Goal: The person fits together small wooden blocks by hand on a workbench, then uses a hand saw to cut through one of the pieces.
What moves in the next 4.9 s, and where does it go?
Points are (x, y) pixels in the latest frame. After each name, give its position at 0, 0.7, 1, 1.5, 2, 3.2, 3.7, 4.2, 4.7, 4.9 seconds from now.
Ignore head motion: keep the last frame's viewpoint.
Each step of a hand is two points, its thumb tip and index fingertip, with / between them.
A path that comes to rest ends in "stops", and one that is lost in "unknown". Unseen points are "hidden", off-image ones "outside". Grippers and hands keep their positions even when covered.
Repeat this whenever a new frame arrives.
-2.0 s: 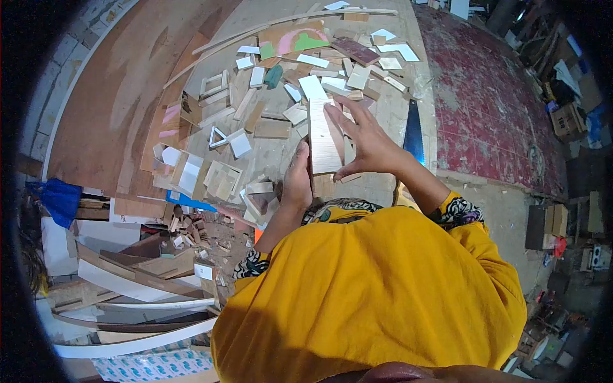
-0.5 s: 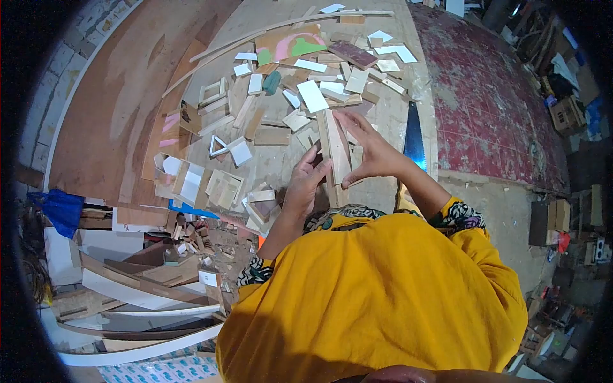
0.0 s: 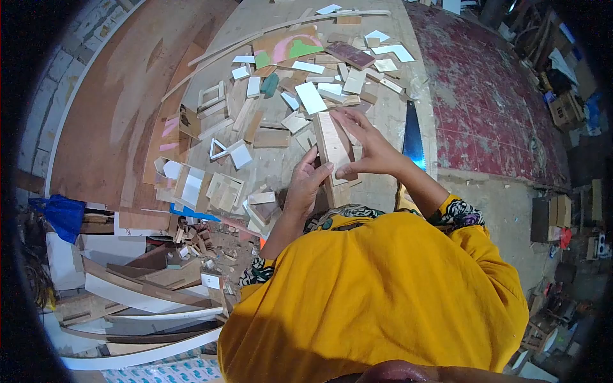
long thick wooden block: (331, 177) (324, 172) (326, 180) (314, 175) (273, 203) (269, 172) (259, 168) (274, 157) (276, 162) (280, 162)
rectangular plywood panel with a small knot: (336, 146) (342, 147) (347, 152) (342, 143) (345, 172) (313, 181) stops
brown wooden block: (271, 139) (271, 139) (271, 139) (271, 139) (271, 139) (271, 139) (269, 135) (276, 136) (281, 150) (286, 150)
left hand: (332, 164)/(328, 143) (324, 160)/(328, 141) (325, 163)/(330, 152) (310, 162)/(315, 153) (269, 200)/(268, 189) (265, 171)/(266, 164) (247, 171)/(255, 163) (263, 151)/(266, 143) (274, 156)/(275, 148) (282, 157)/(281, 147)
right hand: (341, 178)/(334, 113) (352, 138)/(345, 131) (356, 145)/(355, 145) (354, 150)/(353, 147) (347, 183)/(347, 178) (324, 145)/(317, 140) (283, 145)/(279, 129) (280, 151)/(280, 120) (287, 164)/(280, 135) (291, 163)/(283, 137)

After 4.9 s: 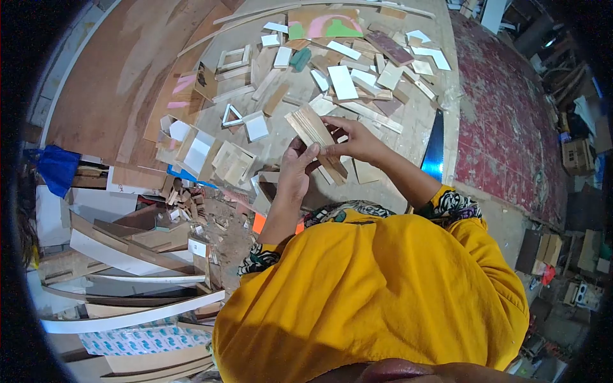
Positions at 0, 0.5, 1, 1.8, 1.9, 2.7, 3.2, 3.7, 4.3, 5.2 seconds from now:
long thick wooden block: (310, 148) (318, 152) (318, 153) (315, 152) (318, 159) (295, 165) (299, 148) (316, 160) (337, 186) (355, 200)
brown wooden block: (319, 137) (327, 142) (326, 140) (323, 136) (323, 137) (285, 124) stops
small square plywood piece: (322, 104) (322, 104) (322, 104) (322, 104) (322, 104) (316, 104) (311, 97) (315, 119) (345, 143) (372, 156)
left hand: (315, 144)/(313, 131) (332, 167)/(320, 137) (334, 164)/(328, 138) (304, 136)/(315, 133) (295, 137)/(309, 135) (285, 156)/(300, 153) (287, 138)/(304, 136) (310, 135)/(322, 138) (334, 157)/(346, 148) (358, 171)/(368, 158)
right hand: (324, 152)/(317, 121) (335, 171)/(325, 127) (337, 166)/(327, 128) (338, 158)/(332, 129) (344, 160)/(337, 132) (319, 114)/(312, 104) (309, 93)/(308, 92) (312, 113)/(312, 103) (348, 138)/(343, 115) (390, 139)/(387, 129)

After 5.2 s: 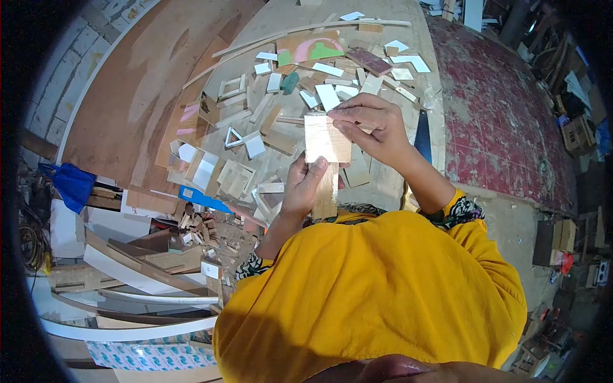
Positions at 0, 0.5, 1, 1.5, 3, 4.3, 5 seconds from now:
long thick wooden block: (326, 184) (319, 179) (315, 173) (304, 151) (281, 146) (286, 125) (312, 140)
small square plywood piece: (328, 139) (322, 138) (319, 136) (336, 123) (299, 115) stops
smooth tan plywood panel: (357, 170) (357, 170) (357, 170) (357, 170) (358, 169) (318, 145) (343, 157)
left hand: (322, 156)/(335, 148) (308, 149)/(329, 148) (311, 150)/(323, 146) (291, 141)/(312, 135) (279, 146)/(278, 140) (296, 148)/(290, 124) (299, 146)/(310, 131)
right hand: (342, 123)/(335, 114) (331, 124)/(328, 118) (329, 135)/(321, 116) (345, 120)/(342, 109) (359, 160)/(359, 149) (337, 133)/(341, 128) (340, 151)/(336, 147)

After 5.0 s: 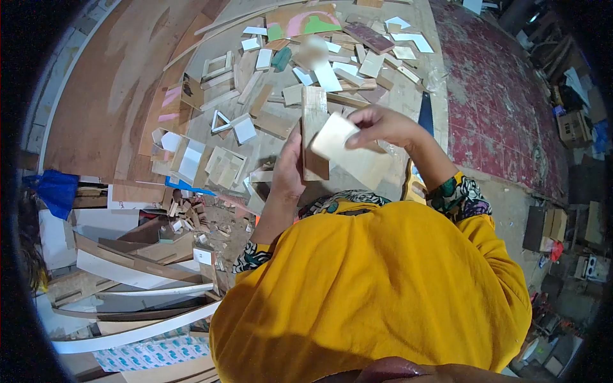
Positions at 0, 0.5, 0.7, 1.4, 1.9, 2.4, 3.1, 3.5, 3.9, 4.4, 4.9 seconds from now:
long thick wooden block: (314, 129) (305, 116) (311, 114) (313, 113) (285, 119) (270, 138) (286, 113) (289, 109) (299, 93) (313, 80) (316, 91)
smooth tan plywood panel: (351, 150) (336, 147) (338, 151) (339, 155) (317, 145) (303, 162) (317, 138) (317, 133) (316, 125) (326, 140) (329, 161)
pale grained plywood panel: (327, 78) (327, 78) (327, 78) (327, 78) (327, 78) (327, 78) (327, 78) (327, 78) (327, 63) (328, 108) (332, 125)
left hand: (300, 136)/(311, 117) (307, 137)/(303, 111) (306, 136)/(308, 110) (315, 138)/(314, 109) (291, 139)/(289, 118) (274, 155)/(269, 137) (293, 130)/(291, 116) (295, 123)/(294, 113) (297, 105)/(299, 97) (306, 115)/(302, 100) (307, 132)/(307, 114)
right hand: (350, 144)/(343, 139) (353, 150)/(353, 147) (354, 152)/(352, 147) (356, 153)/(353, 147) (385, 112)/(381, 114) (359, 138)/(363, 126) (379, 101)/(380, 96) (336, 81)/(344, 74) (335, 61)/(334, 59) (345, 101)/(336, 95) (350, 118)/(339, 108)

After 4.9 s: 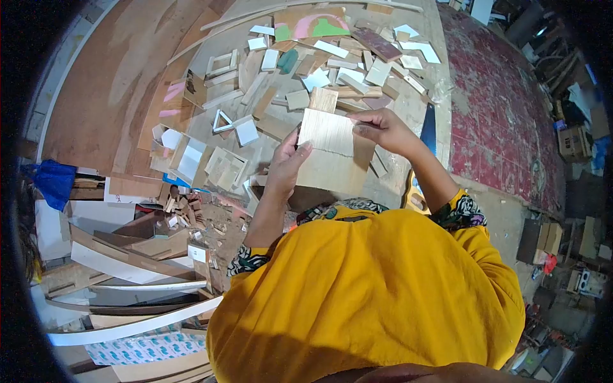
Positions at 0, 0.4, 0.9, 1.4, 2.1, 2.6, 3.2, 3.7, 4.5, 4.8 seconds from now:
long thick wooden block: (323, 101) (331, 103) (330, 105) (292, 92) (297, 97) (311, 114) (324, 146) (324, 146) (323, 150) (322, 151)
smooth tan plywood panel: (331, 172) (336, 176) (337, 176) (331, 150) (335, 155) (339, 170) (348, 173) stops
pale grained plywood panel: (337, 136) (342, 137) (343, 139) (321, 112) (327, 117) (333, 134) (346, 121) (346, 119) (345, 124) (344, 125)
left hand: (311, 143)/(312, 123) (314, 143)/(320, 128) (313, 143)/(320, 130) (295, 131)/(296, 118) (301, 137)/(299, 123) (311, 149)/(308, 135) (321, 150)/(318, 133) (322, 151)/(319, 134) (320, 155)/(316, 139) (318, 156)/(315, 138)
right hand: (355, 130)/(345, 119) (363, 133)/(350, 122) (362, 136)/(354, 121) (346, 149)/(346, 150) (351, 152)/(352, 152) (357, 139)/(356, 135) (369, 120)/(368, 119) (368, 120)/(367, 121) (366, 125)/(366, 126) (366, 125)/(365, 126)

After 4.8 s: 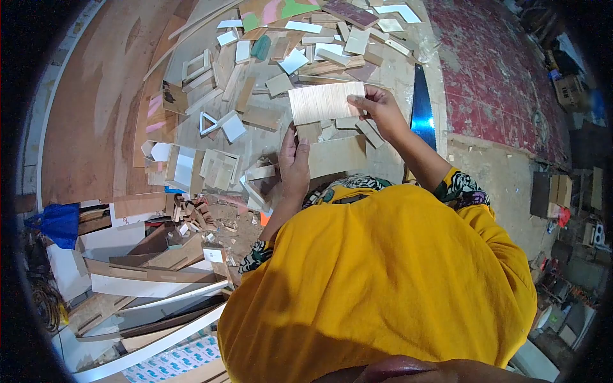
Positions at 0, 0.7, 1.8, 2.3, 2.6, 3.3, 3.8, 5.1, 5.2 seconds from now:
long thick wooden block: (308, 133) (309, 131) (314, 135) (315, 135) (311, 133) (310, 132) (299, 110) (253, 89) (252, 89)
smooth tan plywood panel: (336, 155) (337, 155) (340, 158) (339, 158) (332, 158) (331, 156) (327, 139) (310, 114) (309, 115)
pale grained plywood panel: (327, 102) (327, 101) (329, 107) (331, 108) (337, 104) (331, 105) (327, 77) (308, 79) (308, 79)
left hand: (305, 140)/(299, 121) (306, 138)/(302, 123) (305, 137)/(311, 130) (308, 137)/(313, 132) (305, 139)/(305, 135) (306, 136)/(307, 130) (294, 124)/(296, 116) (252, 112)/(253, 89) (251, 112)/(253, 89)
right hand: (349, 98)/(349, 99) (349, 98)/(350, 100) (349, 102)/(349, 103) (351, 104)/(351, 103) (354, 103)/(355, 104) (348, 105)/(350, 104) (349, 84)/(356, 76) (332, 115)/(327, 101) (331, 114)/(327, 103)

